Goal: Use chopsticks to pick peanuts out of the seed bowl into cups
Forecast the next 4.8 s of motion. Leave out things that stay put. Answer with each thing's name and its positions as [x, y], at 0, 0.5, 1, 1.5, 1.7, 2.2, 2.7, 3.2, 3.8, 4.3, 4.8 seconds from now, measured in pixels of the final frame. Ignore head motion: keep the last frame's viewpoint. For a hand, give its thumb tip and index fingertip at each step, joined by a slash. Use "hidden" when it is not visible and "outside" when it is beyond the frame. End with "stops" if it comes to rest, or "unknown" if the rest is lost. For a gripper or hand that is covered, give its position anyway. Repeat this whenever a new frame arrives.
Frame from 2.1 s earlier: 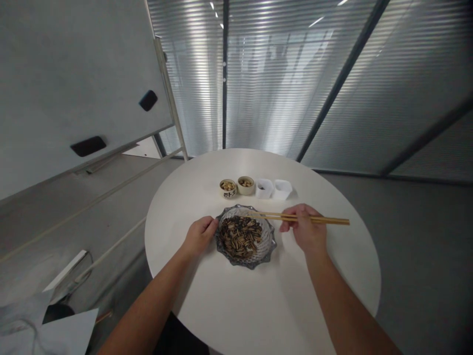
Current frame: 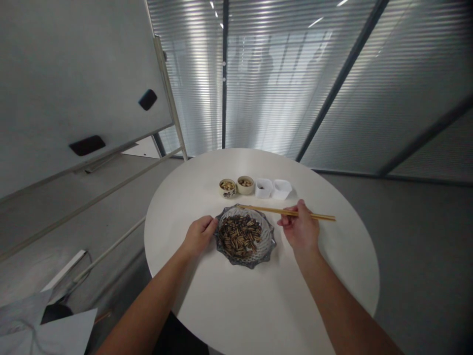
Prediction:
pair of wooden chopsticks: [287, 212] [294, 208] [308, 201] [307, 207] [294, 219] [276, 225] [276, 227] [287, 214] [310, 203] [308, 203] [304, 220]
right hand: [301, 198]/[292, 210] [307, 196]/[299, 208] [325, 191]/[309, 199] [315, 195]/[300, 203] [289, 208]/[285, 215] [269, 217]/[266, 225] [269, 216]/[267, 227] [296, 199]/[288, 211] [321, 192]/[307, 199] [313, 192]/[304, 198] [308, 208]/[297, 218]

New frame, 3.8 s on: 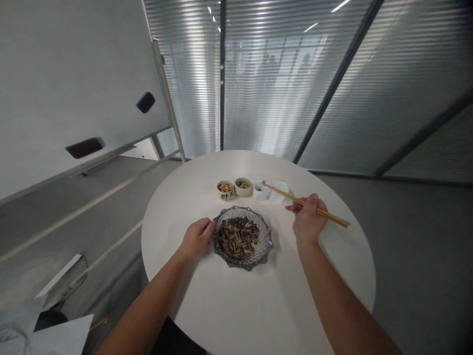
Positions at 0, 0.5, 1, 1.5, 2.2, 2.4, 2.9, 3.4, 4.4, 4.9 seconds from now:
pair of wooden chopsticks: [305, 204] [304, 204] [300, 222] [298, 225] [280, 226] [278, 226] [280, 225] [305, 209] [309, 230] [297, 232]
right hand: [316, 193]/[303, 200] [308, 193]/[300, 200] [303, 209]/[293, 219] [296, 213]/[288, 223] [275, 213]/[271, 225] [273, 213]/[270, 225] [280, 209]/[273, 222] [314, 196]/[302, 206] [301, 217]/[293, 225] [283, 223]/[282, 231]

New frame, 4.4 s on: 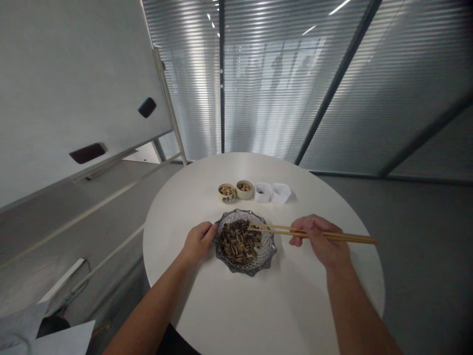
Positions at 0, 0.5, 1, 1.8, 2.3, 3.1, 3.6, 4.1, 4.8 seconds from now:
pair of wooden chopsticks: [312, 234] [300, 236] [298, 233] [284, 224] [282, 224] [285, 223] [307, 207] [312, 211] [295, 228]
right hand: [303, 221]/[296, 229] [286, 226]/[285, 235] [289, 221]/[284, 230] [281, 210]/[280, 220] [280, 211]/[276, 220] [288, 208]/[281, 219] [319, 194]/[306, 202] [320, 198]/[306, 208] [281, 219]/[285, 228]

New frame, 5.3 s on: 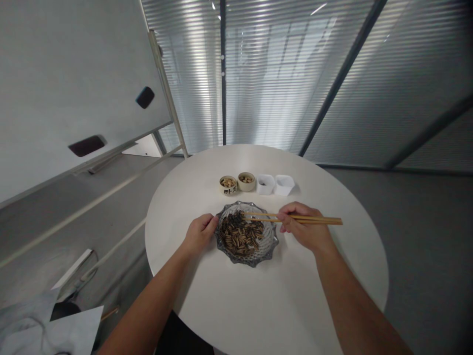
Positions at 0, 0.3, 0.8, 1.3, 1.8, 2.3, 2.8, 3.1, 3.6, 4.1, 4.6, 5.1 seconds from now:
pair of wooden chopsticks: [293, 219] [292, 216] [290, 219] [301, 207] [315, 197] [313, 199] [284, 216] [282, 216] [287, 217] [296, 215] [320, 198] [308, 201]
right hand: [275, 212]/[281, 216] [278, 209]/[281, 216] [280, 206]/[279, 219] [311, 191]/[302, 203] [328, 184]/[313, 194] [323, 188]/[307, 196] [280, 204]/[275, 214] [278, 205]/[273, 215] [284, 203]/[278, 214] [297, 200]/[288, 211] [332, 184]/[316, 195] [315, 188]/[304, 198]

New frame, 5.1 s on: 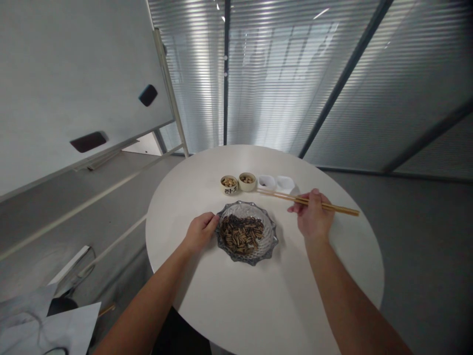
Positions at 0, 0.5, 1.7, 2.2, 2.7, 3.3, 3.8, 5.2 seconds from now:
pair of wooden chopsticks: [307, 201] [275, 219] [316, 201] [310, 200] [281, 219] [272, 223] [275, 221] [305, 203]
right hand: [315, 188]/[303, 198] [271, 207]/[266, 218] [332, 189]/[315, 199] [318, 188]/[306, 195] [272, 212]/[272, 218] [262, 214]/[261, 223] [267, 210]/[265, 221] [304, 191]/[296, 198]

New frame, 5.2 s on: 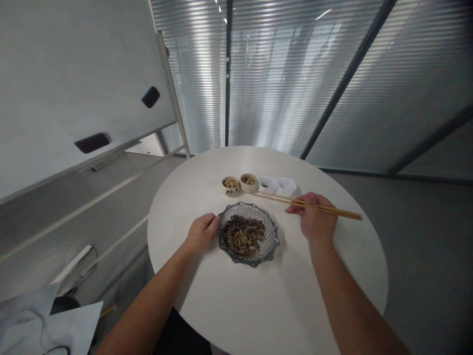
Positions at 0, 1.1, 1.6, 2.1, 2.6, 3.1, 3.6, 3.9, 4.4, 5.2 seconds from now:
pair of wooden chopsticks: [307, 205] [274, 220] [275, 221] [293, 209] [319, 201] [311, 204] [278, 225] [276, 226] stops
right hand: [306, 193]/[298, 199] [267, 209]/[266, 220] [270, 207]/[266, 220] [303, 195]/[292, 206] [329, 190]/[316, 197] [314, 193]/[306, 200] [272, 216]/[272, 225] [270, 218]/[271, 226] [269, 215]/[268, 226] [267, 214]/[264, 225]

